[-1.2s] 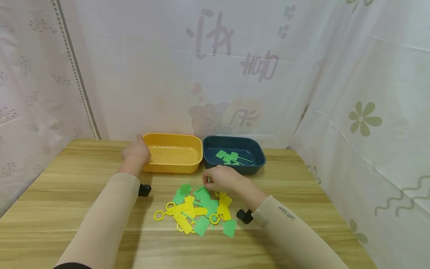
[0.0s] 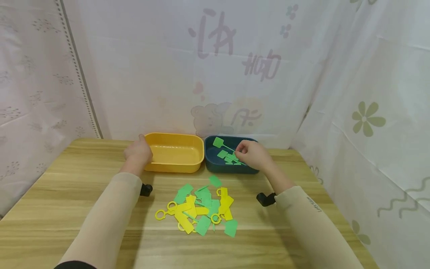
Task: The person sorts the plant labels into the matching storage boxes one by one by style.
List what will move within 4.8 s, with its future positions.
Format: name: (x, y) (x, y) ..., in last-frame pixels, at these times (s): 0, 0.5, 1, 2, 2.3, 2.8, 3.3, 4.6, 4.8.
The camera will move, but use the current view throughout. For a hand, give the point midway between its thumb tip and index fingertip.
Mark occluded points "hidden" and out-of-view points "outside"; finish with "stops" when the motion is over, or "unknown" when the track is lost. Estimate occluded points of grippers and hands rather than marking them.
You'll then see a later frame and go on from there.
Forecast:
green T-shaped plant label: (220, 143) (238, 156) (238, 156) (238, 156) (238, 156) (238, 156) (238, 156) hidden hidden
green T-shaped plant label: (215, 182) (215, 182) (215, 182) hidden hidden (204, 190) (209, 177) (232, 158) (230, 160)
right hand: (244, 154) (254, 150) (242, 153) (208, 182) (209, 190) (211, 190) (215, 178) (248, 143) (242, 145)

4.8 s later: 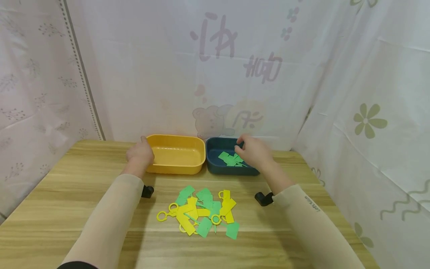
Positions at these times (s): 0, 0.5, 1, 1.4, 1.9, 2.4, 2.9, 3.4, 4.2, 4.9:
green T-shaped plant label: (187, 191) (187, 191) (187, 191) (187, 191) (190, 191) (191, 191) (191, 189) (210, 156) (233, 159) (232, 160)
right hand: (244, 146) (223, 161) (212, 189) (210, 206) (213, 201) (214, 192) (218, 182) (236, 158) (250, 151) (223, 167)

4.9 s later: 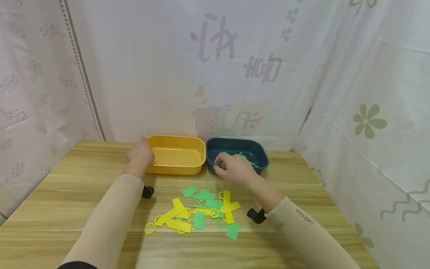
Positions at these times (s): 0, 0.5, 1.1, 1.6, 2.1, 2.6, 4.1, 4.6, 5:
green T-shaped plant label: (199, 220) (199, 220) (198, 224) (199, 224) (196, 212) (209, 194) (233, 161) stops
right hand: (223, 167) (199, 198) (196, 218) (198, 218) (203, 213) (213, 183) (237, 156) (220, 174) (212, 194)

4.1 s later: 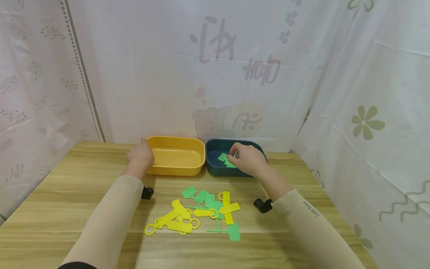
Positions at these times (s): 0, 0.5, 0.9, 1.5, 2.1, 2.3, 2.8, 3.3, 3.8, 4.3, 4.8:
green T-shaped plant label: (214, 205) (214, 205) (214, 205) (209, 204) (208, 202) (207, 200) (209, 199) (224, 161) (234, 160) stops
right hand: (237, 157) (220, 175) (211, 195) (212, 209) (210, 203) (209, 200) (212, 190) (230, 159) (246, 144) (239, 152) (225, 162)

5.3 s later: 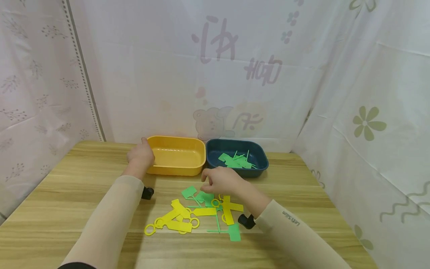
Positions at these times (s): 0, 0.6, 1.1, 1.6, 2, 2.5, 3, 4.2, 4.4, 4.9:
green T-shaped plant label: (209, 200) (205, 200) (201, 199) (201, 200) (202, 198) (208, 196) (227, 159) hidden hidden (235, 162)
right hand: (210, 186) (203, 203) (204, 203) (207, 202) (207, 199) (209, 186) (233, 153) (229, 157) (222, 165) (209, 199)

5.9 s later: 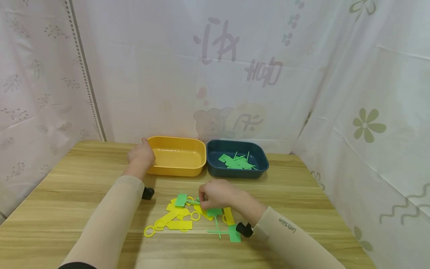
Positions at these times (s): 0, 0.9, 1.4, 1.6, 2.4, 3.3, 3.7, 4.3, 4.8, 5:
green T-shaped plant label: (214, 213) (210, 201) (208, 195) (205, 195) (205, 195) (210, 178) (221, 160) stops
green T-shaped plant label: (200, 203) (205, 197) (206, 191) (186, 199) stops
right hand: (211, 204) (210, 190) (214, 180) (215, 180) (221, 198) (226, 181) (239, 156) (234, 162) (219, 175) (212, 184)

